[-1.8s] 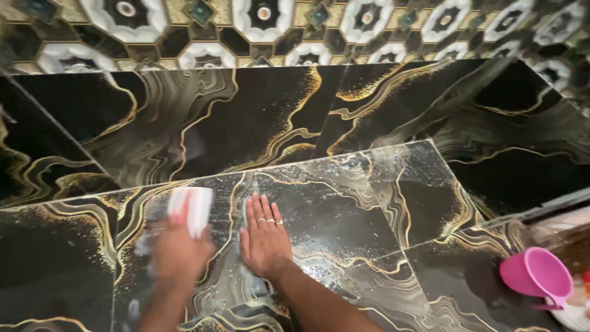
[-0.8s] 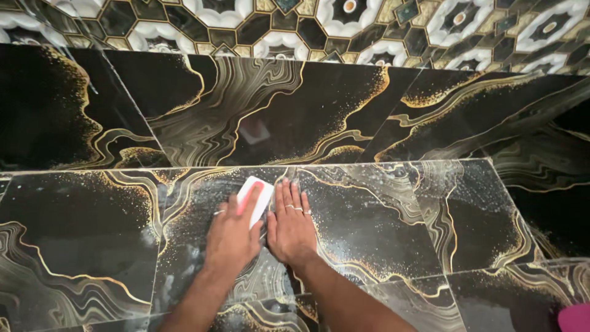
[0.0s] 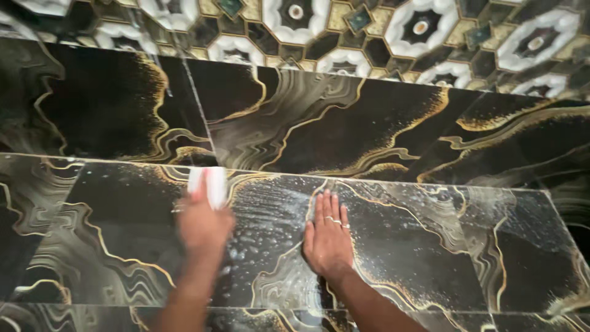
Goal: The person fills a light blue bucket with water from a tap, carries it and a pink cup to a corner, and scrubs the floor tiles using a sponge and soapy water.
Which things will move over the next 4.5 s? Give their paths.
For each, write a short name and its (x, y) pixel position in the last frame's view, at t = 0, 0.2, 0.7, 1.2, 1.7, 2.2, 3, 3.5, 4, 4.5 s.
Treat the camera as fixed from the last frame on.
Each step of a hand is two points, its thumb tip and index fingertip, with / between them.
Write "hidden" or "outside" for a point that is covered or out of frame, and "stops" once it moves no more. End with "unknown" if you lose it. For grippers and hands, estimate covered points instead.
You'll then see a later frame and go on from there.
white and pink scrub brush: (207, 189) (296, 205) (232, 223) (242, 233) (260, 214) (255, 204) (222, 204) (213, 226) (179, 249) (139, 270)
left hand: (226, 207)/(203, 173) (297, 228)/(284, 195) (239, 249)/(230, 209) (239, 257)/(227, 219) (258, 235)/(250, 196) (257, 229)/(261, 188) (235, 228)/(213, 205) (226, 247)/(204, 225) (182, 272)/(162, 233) (151, 304)/(138, 258)
right hand: (309, 224)/(323, 195) (305, 224)/(320, 198) (280, 235)/(295, 206) (266, 239)/(282, 210) (273, 236)/(292, 209) (270, 231)/(289, 205) (277, 232)/(294, 205) (267, 247)/(284, 217) (210, 264)/(226, 231) (192, 255)/(206, 220)

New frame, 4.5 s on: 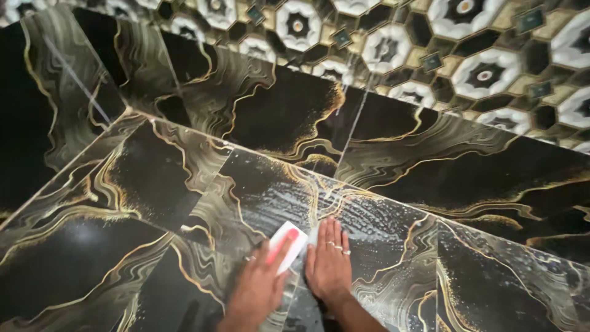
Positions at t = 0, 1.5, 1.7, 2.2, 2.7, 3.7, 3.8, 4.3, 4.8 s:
white and pink scrub brush: (284, 246) (215, 192) (292, 211) (297, 200) (301, 198) (331, 209) (327, 207) (360, 217) (388, 230)
left hand: (284, 277)/(288, 237) (223, 209)/(213, 173) (286, 229)/(282, 198) (292, 223)/(298, 190) (301, 220)/(301, 186) (336, 229)/(321, 209) (336, 226)/(328, 190) (367, 241)/(361, 205) (398, 255)/(383, 224)
right hand: (311, 249)/(327, 223) (317, 231)/(333, 208) (316, 225)/(332, 203) (317, 220)/(333, 198) (324, 225)/(340, 203) (389, 273)/(409, 248) (405, 281)/(426, 257) (443, 305)/(468, 284) (469, 321)/(497, 303)

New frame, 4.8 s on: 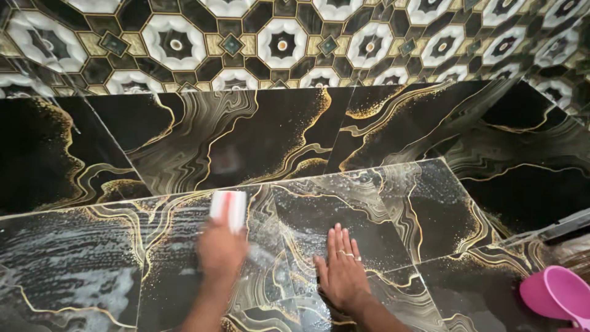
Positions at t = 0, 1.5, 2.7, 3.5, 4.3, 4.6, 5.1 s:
white and pink scrub brush: (227, 212) (377, 234) (477, 242) (455, 196) (375, 186) (339, 198) (327, 220)
left hand: (244, 232)/(220, 209) (371, 257)/(364, 226) (459, 248)/(465, 223) (446, 213)/(466, 186) (375, 208)/(379, 180) (339, 216)/(341, 181) (324, 239)/(329, 206)
right hand: (318, 257)/(335, 229) (391, 253)/(408, 228) (475, 263)/(509, 254) (452, 231)/(478, 216) (431, 222)/(452, 205) (391, 231)/(406, 209) (344, 243)/(355, 218)

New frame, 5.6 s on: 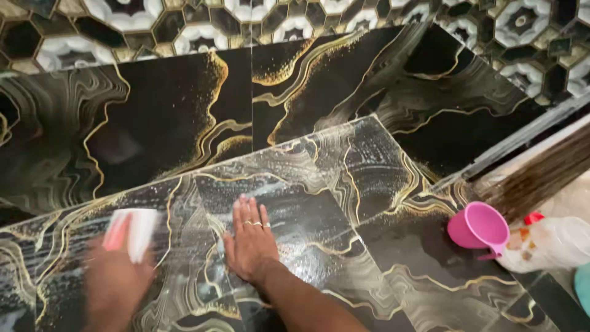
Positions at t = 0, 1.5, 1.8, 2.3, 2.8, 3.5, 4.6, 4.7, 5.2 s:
white and pink scrub brush: (130, 235) outside outside outside outside outside outside outside outside
left hand: (160, 245)/(135, 212) (39, 316)/outside outside outside outside outside outside outside outside
right hand: (225, 233)/(238, 200) (131, 272)/(140, 234) (120, 279)/(130, 240) (102, 308)/(111, 262) (81, 323)/(88, 275) outside/(20, 305) outside outside outside

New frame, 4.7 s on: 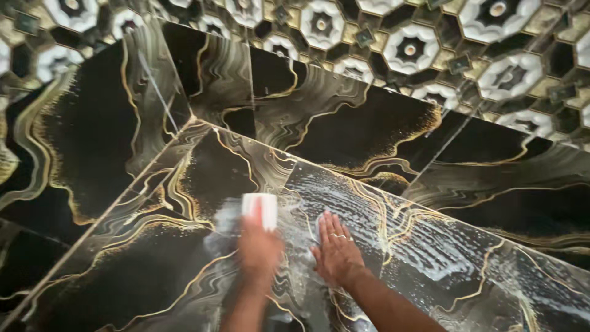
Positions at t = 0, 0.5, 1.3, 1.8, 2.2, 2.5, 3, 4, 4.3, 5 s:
white and pink scrub brush: (259, 214) (250, 206) (185, 198) (215, 192) (227, 193) (166, 175) (196, 164) (263, 168) (201, 164) (187, 163)
left hand: (277, 232)/(255, 198) (260, 230)/(248, 194) (209, 210)/(182, 185) (229, 215)/(213, 181) (231, 211)/(220, 176) (193, 188)/(167, 159) (217, 180)/(195, 150) (260, 184)/(254, 153) (219, 181)/(198, 151) (208, 179)/(194, 148)
right hand: (311, 245)/(320, 217) (296, 241)/(293, 203) (271, 207)/(279, 180) (304, 162)/(266, 170) (309, 163)/(267, 166) (309, 160)/(267, 163) (310, 156)/(274, 161) (297, 156)/(286, 155) (262, 179)/(267, 157) (261, 179)/(270, 154)

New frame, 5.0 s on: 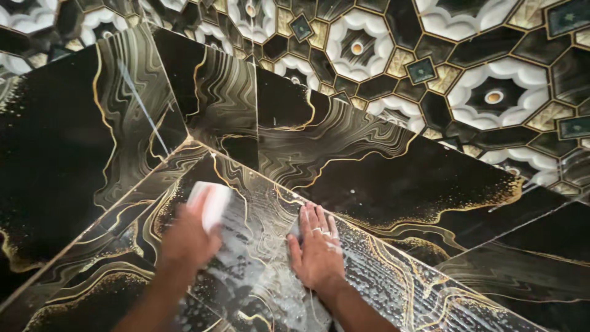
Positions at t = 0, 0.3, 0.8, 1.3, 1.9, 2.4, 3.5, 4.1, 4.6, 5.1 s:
white and pink scrub brush: (206, 207) (281, 209) (250, 240) (257, 255) (253, 238) (267, 214) (243, 192) (276, 203) (283, 206) (286, 255)
left hand: (229, 227)/(218, 188) (282, 235)/(285, 194) (254, 271)/(255, 225) (261, 288)/(260, 241) (255, 260)/(256, 216) (262, 232)/(256, 205) (241, 212)/(237, 174) (273, 222)/(273, 183) (281, 227)/(278, 186) (288, 282)/(289, 234)
right hand: (292, 236)/(307, 205) (288, 238)/(303, 207) (283, 240)/(297, 207) (286, 240)/(294, 208) (304, 236)/(315, 208) (307, 235)/(321, 206) (248, 232)/(269, 196) (274, 234)/(297, 195) (301, 223)/(309, 199) (309, 239)/(320, 207)

